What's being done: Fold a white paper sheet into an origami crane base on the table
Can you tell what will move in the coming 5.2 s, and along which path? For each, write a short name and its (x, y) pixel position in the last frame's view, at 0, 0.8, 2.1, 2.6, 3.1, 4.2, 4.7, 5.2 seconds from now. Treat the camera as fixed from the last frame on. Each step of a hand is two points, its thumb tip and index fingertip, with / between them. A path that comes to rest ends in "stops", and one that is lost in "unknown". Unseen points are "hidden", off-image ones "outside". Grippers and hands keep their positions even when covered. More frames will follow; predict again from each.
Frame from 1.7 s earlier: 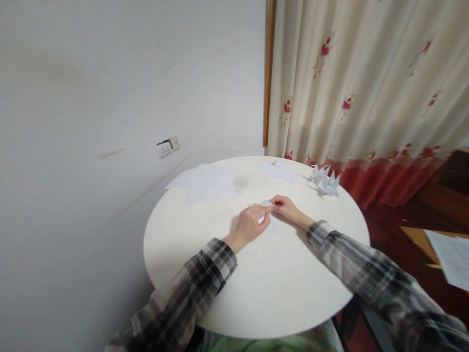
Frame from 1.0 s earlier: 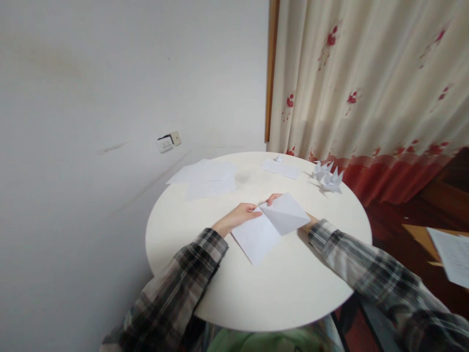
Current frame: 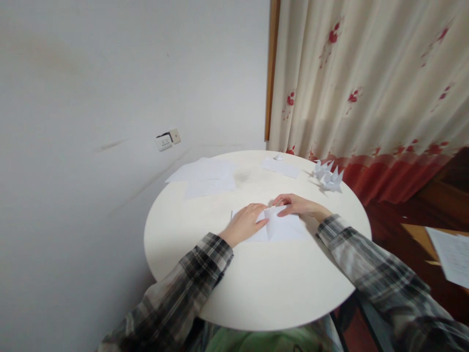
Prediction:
folded white paper sheet: (271, 226) (261, 188) (281, 215) (278, 222) (272, 221) (277, 201) (270, 214) (268, 218)
left hand: (268, 221)/(271, 208) (260, 195)/(262, 194) (257, 210)/(259, 207) (267, 225)/(272, 204) (253, 220)/(269, 209) (276, 219)/(281, 202) (272, 226)/(272, 212) (269, 218)/(270, 211)
right hand: (280, 217)/(274, 207) (280, 190)/(280, 191) (280, 199)/(283, 201) (274, 209)/(274, 208) (274, 212)/(269, 207) (280, 192)/(268, 195) (277, 208)/(279, 201) (282, 213)/(267, 207)

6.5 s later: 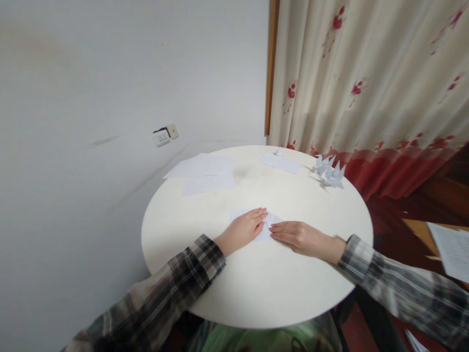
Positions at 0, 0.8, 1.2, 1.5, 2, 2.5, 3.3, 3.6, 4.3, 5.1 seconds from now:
left hand: (263, 223)/(270, 215) (264, 227)/(271, 220) (264, 227)/(271, 220) (263, 226)/(270, 222) (263, 227)/(270, 222) (263, 227)/(269, 222) (264, 226)/(271, 221) (269, 230)/(270, 223) (270, 231)/(271, 222) (273, 236)/(270, 221)
right hand: (284, 239)/(270, 239) (284, 248)/(272, 247) (284, 248)/(271, 248) (285, 247)/(271, 248) (288, 246)/(271, 249) (289, 247)/(271, 249) (286, 247)/(270, 250) (282, 243)/(272, 246) (286, 225)/(273, 225) (299, 242)/(288, 235)

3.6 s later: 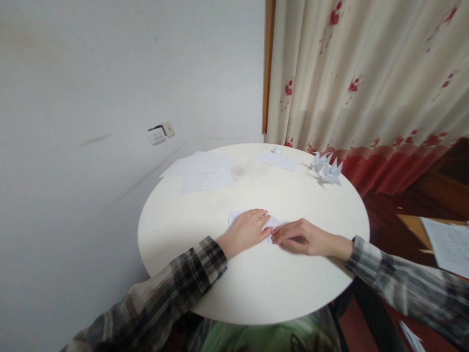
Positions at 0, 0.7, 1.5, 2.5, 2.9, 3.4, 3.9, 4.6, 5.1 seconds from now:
folded white paper sheet: (268, 227) (274, 230) (272, 227) (272, 228) (269, 226) (267, 224) (268, 226) (274, 242) (275, 246)
left hand: (270, 228)/(270, 220) (271, 229)/(272, 220) (274, 234)/(270, 218) (274, 232)/(278, 218) (272, 231)/(277, 217) (270, 229)/(275, 215) (268, 231)/(274, 218) (281, 266)/(284, 223) (283, 275)/(286, 225)
right hand: (284, 241)/(274, 244) (287, 222)/(274, 222) (301, 239)/(289, 232) (302, 232)/(285, 230) (309, 236)/(291, 234) (316, 241)/(297, 236) (311, 237)/(307, 241) (289, 246)/(289, 233) (287, 242)/(286, 229)

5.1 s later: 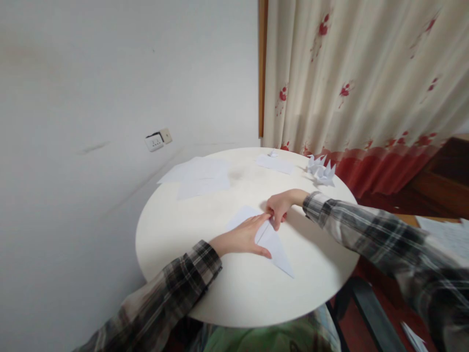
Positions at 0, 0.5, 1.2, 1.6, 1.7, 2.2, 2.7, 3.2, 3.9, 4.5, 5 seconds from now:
folded white paper sheet: (265, 237) (266, 239) (265, 234) (265, 232) (260, 228) (259, 231) (256, 229) (259, 221) (270, 208) (273, 206) (263, 211)
left hand: (272, 261)/(276, 217) (273, 265)/(278, 218) (271, 259)/(273, 215) (272, 245)/(276, 224) (273, 246)/(281, 232) (282, 281)/(299, 272) (284, 276)/(295, 259) (279, 258)/(272, 243) (265, 229)/(271, 230) (264, 218)/(273, 217) (248, 204)/(250, 193)
right hand: (277, 233)/(277, 222) (275, 227)/(274, 216) (271, 218)/(273, 213) (270, 222)/(273, 214) (270, 222)/(273, 214) (269, 223)/(275, 215) (269, 222)/(273, 213) (263, 197)/(273, 208) (274, 181)/(276, 190) (283, 174)/(285, 181) (276, 179)/(275, 187)

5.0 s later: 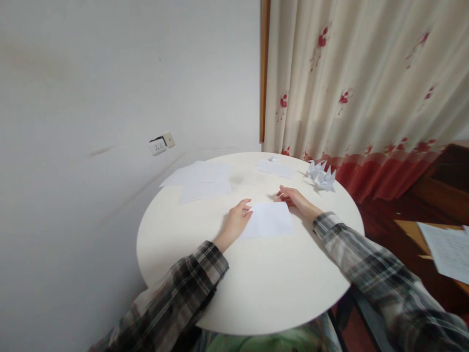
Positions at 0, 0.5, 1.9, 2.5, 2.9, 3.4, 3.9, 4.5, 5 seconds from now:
folded white paper sheet: (265, 220) (273, 219) (261, 222) (264, 228) (264, 229) (263, 229) (264, 229) stops
left hand: (251, 213)/(253, 202) (264, 228)/(266, 215) (259, 222)/(261, 212) (260, 229)/(265, 226) (260, 229)/(266, 224) (260, 230)/(265, 225) (260, 229)/(266, 224) (258, 226)/(267, 219) (263, 228)/(262, 220)
right hand: (279, 189)/(277, 196) (273, 206)/(274, 196) (276, 232)/(264, 230) (279, 238)/(267, 237) stops

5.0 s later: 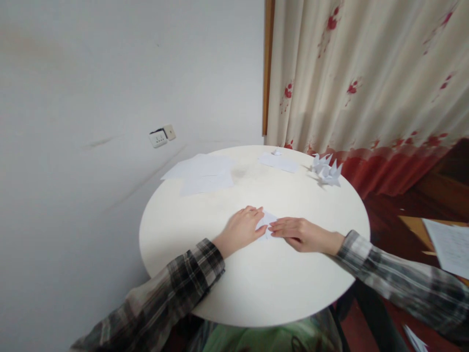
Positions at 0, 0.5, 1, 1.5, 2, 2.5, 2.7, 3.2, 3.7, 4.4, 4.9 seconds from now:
right hand: (285, 237)/(270, 239) (287, 238)/(270, 238) (284, 235)/(276, 236) (281, 234)/(275, 225) (285, 231)/(273, 221) (297, 237)/(280, 224) (296, 234)/(279, 219) (283, 238)/(270, 217) (284, 238)/(274, 222) (282, 233)/(273, 220) (285, 235)/(276, 222)

